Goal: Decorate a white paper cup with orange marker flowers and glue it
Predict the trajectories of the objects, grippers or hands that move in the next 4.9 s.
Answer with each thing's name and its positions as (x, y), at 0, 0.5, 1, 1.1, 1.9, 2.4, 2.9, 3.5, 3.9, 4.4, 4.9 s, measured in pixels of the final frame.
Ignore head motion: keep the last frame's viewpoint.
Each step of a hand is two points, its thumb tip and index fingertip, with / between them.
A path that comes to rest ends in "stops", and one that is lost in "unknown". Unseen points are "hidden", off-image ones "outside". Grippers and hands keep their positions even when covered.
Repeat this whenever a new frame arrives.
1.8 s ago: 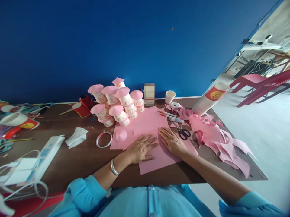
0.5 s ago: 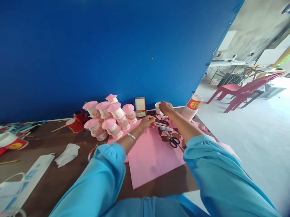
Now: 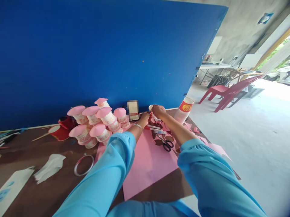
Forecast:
white paper cup: hidden (152, 109) (142, 124) (135, 135) (131, 149) (130, 149) (130, 148) (131, 149) stops
white marker with red-orange end: (155, 128) (155, 128) (155, 128) (155, 128) (155, 128) (155, 128) (155, 128) (155, 128) (154, 129) (127, 158) (136, 155)
red-orange marker cap: (147, 128) (147, 128) (147, 128) (147, 128) (147, 128) (147, 128) (147, 128) (147, 128) (137, 138) (117, 160) (118, 158)

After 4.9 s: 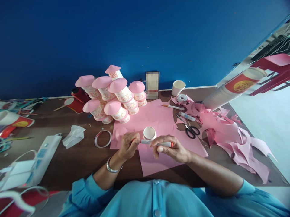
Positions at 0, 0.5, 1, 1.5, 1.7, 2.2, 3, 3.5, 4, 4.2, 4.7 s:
white paper cup: (150, 134) (150, 134) (155, 128) (157, 128) (158, 127) (153, 125) (152, 124) (156, 128) stops
white marker with red-orange end: (161, 143) (160, 123) (162, 118) (167, 118) (167, 117) (180, 120) (177, 142) (176, 147) (179, 148) stops
red-orange marker cap: (137, 141) (137, 131) (141, 132) hidden hidden hidden hidden (142, 128) stops
left hand: (139, 139)/(135, 147) (142, 128)/(142, 129) (142, 131)/(146, 129) (155, 146)/(153, 121) (161, 140)/(158, 120) (150, 132)/(154, 120) (152, 134)/(155, 123) (157, 141)/(159, 132) (156, 139)/(158, 126) stops
right hand: (158, 150)/(150, 149) (152, 138)/(153, 122) (153, 134)/(156, 120) (155, 135)/(161, 118) (160, 131)/(160, 117) (175, 126)/(174, 120) (167, 141)/(166, 136) (163, 141)/(164, 138) (166, 141)/(165, 139) (165, 140)/(164, 140) (165, 138)/(164, 140)

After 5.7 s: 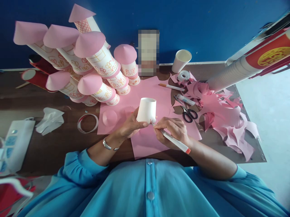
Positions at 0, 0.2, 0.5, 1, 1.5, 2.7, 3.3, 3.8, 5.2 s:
white marker with red-orange end: (173, 140) (174, 140) (176, 133) (173, 138) (172, 138) (176, 135) (173, 139) stops
left hand: (149, 124)/(152, 112) (147, 122)/(151, 110) (144, 116)/(148, 103) (149, 127)/(150, 115) (151, 128)/(151, 115) (148, 123)/(151, 107) (150, 126)/(151, 112) stops
right hand: (156, 126)/(156, 130) (159, 126)/(158, 130) (160, 125)/(162, 122) (158, 128)/(158, 130) (158, 125)/(158, 129) (161, 124)/(162, 125) (159, 126)/(158, 129) stops

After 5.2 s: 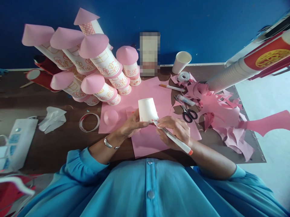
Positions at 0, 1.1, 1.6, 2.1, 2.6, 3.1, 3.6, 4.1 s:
white marker with red-orange end: (173, 137) (173, 137) (178, 134) (172, 135) (173, 138) (172, 138) (178, 137) (172, 135)
left hand: (148, 124)/(152, 113) (149, 125)/(151, 113) (148, 122)/(149, 105) (149, 124)/(151, 106) (149, 124)/(151, 108) (149, 125)/(151, 110) (147, 123)/(150, 111) (148, 123)/(152, 108)
right hand: (158, 127)/(158, 128) (158, 124)/(159, 127) (163, 122)/(163, 123) (158, 125)/(157, 124) (158, 126)/(158, 128) (157, 125)/(157, 127) (162, 125)/(162, 126) (158, 126)/(159, 124)

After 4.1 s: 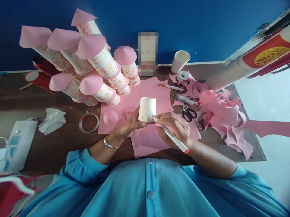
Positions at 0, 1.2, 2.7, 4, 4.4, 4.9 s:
white marker with red-orange end: (171, 135) (171, 142) (172, 140) (172, 141) stops
left hand: (147, 123)/(151, 108) (142, 119)/(149, 104) (147, 123)/(149, 110) (149, 128)/(151, 112) stops
right hand: (157, 125)/(158, 124) (156, 131)/(157, 133) (158, 128)/(158, 131) (156, 129)/(156, 130) stops

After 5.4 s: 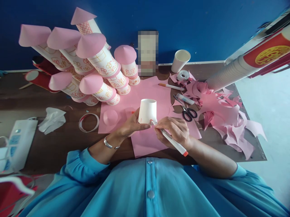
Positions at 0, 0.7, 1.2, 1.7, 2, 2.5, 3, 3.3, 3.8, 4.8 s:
left hand: (150, 127)/(151, 113) (151, 126)/(152, 112) (147, 120)/(150, 107) (148, 123)/(149, 105) (147, 121)/(150, 106) (148, 122)/(150, 106) (148, 123)/(151, 107) (148, 123)/(151, 107) (145, 117)/(148, 105) (149, 123)/(149, 114)

